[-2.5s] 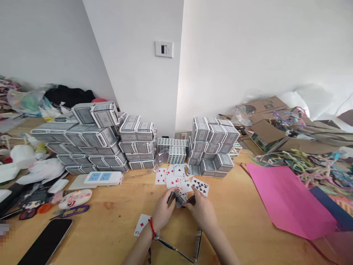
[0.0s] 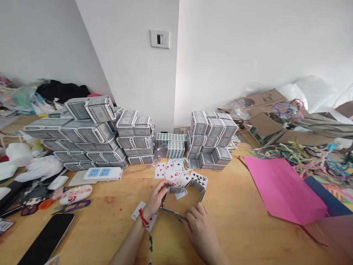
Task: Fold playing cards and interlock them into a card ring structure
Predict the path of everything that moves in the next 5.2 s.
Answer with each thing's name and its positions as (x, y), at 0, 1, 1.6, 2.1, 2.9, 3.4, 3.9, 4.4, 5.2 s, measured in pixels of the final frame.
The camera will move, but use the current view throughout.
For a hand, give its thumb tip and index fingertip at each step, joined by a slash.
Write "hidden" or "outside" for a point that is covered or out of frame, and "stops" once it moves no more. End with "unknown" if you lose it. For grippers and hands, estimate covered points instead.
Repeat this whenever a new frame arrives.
ring chain of folded playing cards: (183, 200) (183, 202) (183, 202) (183, 202) (186, 199) (191, 193) (206, 196) (206, 193) (192, 198)
ten of clubs playing card: (199, 180) (199, 180) (199, 179) (203, 177) (152, 193) (151, 207) (165, 198) (181, 187) (188, 191)
left hand: (168, 188)/(173, 186) (164, 184)/(170, 184) (152, 189)/(157, 186) (152, 187)/(157, 186) (149, 196)/(146, 194) (159, 208)/(151, 211) (162, 191)/(158, 179) (178, 181)/(178, 177) (183, 185)/(183, 184)
right hand: (184, 217)/(183, 223) (185, 220)/(185, 228) (205, 185)/(205, 174) (210, 180)/(209, 181) (175, 212)/(172, 216) (186, 207)/(184, 206) (183, 212)/(184, 206) (181, 211)/(177, 208) (181, 206)/(181, 210)

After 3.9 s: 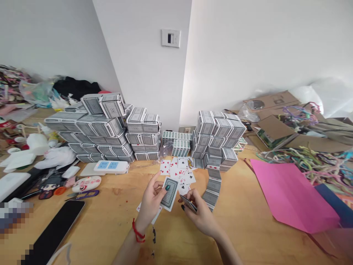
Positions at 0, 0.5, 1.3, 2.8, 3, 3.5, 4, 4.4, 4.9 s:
ring chain of folded playing cards: (210, 194) (210, 192) (196, 195) (196, 198) (195, 198) (196, 201) (196, 200) (196, 200) (196, 191)
ten of clubs playing card: (169, 193) (186, 183) (193, 188) (192, 184) (191, 185) (194, 188) (194, 189) (193, 190) (181, 188)
left hand: (167, 187)/(163, 174) (184, 177)/(184, 174) (188, 182)/(188, 181) (188, 180)/(187, 182) (187, 180)/(186, 181) (190, 182)/(187, 186) (190, 185)/(187, 188) (189, 187)/(187, 189) (189, 191)/(182, 172)
right hand: (187, 208)/(187, 203) (184, 207)/(180, 204) (185, 202)/(185, 206) (186, 203)/(185, 206) (186, 203)/(185, 207) (187, 203)/(186, 206) (187, 203)/(186, 206) (186, 204)/(185, 207) (177, 202)/(175, 205)

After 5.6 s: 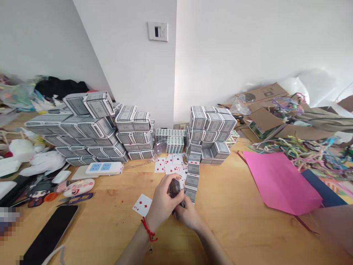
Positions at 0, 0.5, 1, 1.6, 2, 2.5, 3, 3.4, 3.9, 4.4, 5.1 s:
ring chain of folded playing cards: (190, 188) (191, 188) (180, 196) (170, 197) (171, 209) (171, 212) (177, 219) (178, 220) (154, 217) (153, 209) (156, 211)
left hand: (181, 191)/(181, 180) (185, 197)/(170, 173) (163, 187)/(156, 171) (150, 179)/(149, 169) (162, 183)/(166, 180) (167, 180)/(169, 189) (171, 179)/(172, 190) (172, 180)/(173, 185) (167, 177)/(169, 181) (170, 174)/(171, 178) (169, 173)/(169, 180)
right hand: (173, 202)/(169, 200) (172, 202)/(168, 186) (202, 164)/(201, 162) (196, 159)/(194, 160) (196, 175)/(195, 177) (174, 176)/(173, 180) (177, 177)/(175, 182) (180, 174)/(178, 176) (179, 175)/(174, 174) (176, 184)/(170, 170) (175, 173)/(174, 178)

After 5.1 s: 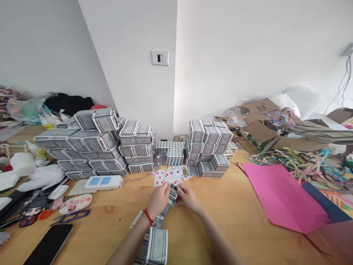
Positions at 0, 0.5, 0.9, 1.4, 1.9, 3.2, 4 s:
ring chain of folded playing cards: (156, 230) (157, 232) (159, 227) (161, 222) (169, 219) (176, 210) (177, 212)
left hand: (170, 186)/(169, 194) (176, 191)/(176, 196) (173, 192)/(177, 187) (164, 186)/(165, 175) (165, 186)/(165, 183) (167, 182)/(169, 181) (170, 183)/(172, 183)
right hand: (176, 187)/(174, 192) (177, 194)/(176, 198) (179, 188)/(176, 187) (164, 223)/(164, 204) (183, 197)/(175, 189) (186, 185)/(181, 184) (184, 185)/(180, 185)

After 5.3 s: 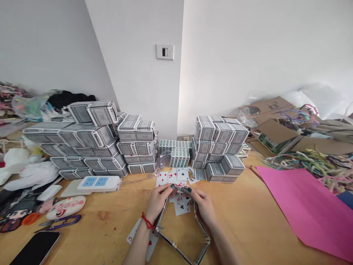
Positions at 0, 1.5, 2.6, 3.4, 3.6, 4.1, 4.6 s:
left hand: (174, 188)/(178, 185) (175, 188)/(178, 185) (178, 189)/(182, 186) (180, 192)/(184, 183) (180, 194)/(182, 184) stops
right hand: (191, 190)/(184, 191) (189, 191)/(183, 192) (190, 190)/(183, 192) (192, 189)/(185, 192) (193, 188)/(188, 197) stops

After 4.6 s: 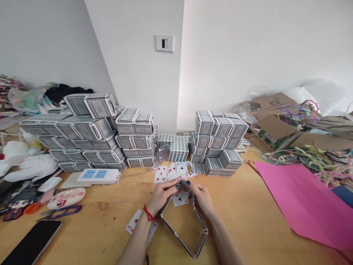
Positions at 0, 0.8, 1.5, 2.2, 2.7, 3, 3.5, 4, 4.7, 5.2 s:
ring chain of folded playing cards: (185, 217) (174, 186) (179, 205) (181, 207) (181, 208) (176, 210) (175, 214) (178, 200) (182, 194) (182, 198)
left hand: (179, 188)/(182, 180) (154, 174)/(151, 172) (166, 183)/(173, 180) (174, 184)/(175, 182) (174, 183)/(176, 182) (170, 183)/(174, 179) (174, 185)/(178, 180) (165, 180)/(169, 175) (165, 180)/(167, 169) (165, 180)/(169, 170)
right hand: (189, 183)/(184, 189) (195, 183)/(192, 172) (194, 183)/(190, 176) (192, 182)/(189, 179) (190, 183)/(188, 178) (183, 192)/(184, 179) (183, 193)/(184, 192) (204, 177)/(194, 172) (200, 182)/(195, 173) (202, 183)/(192, 181)

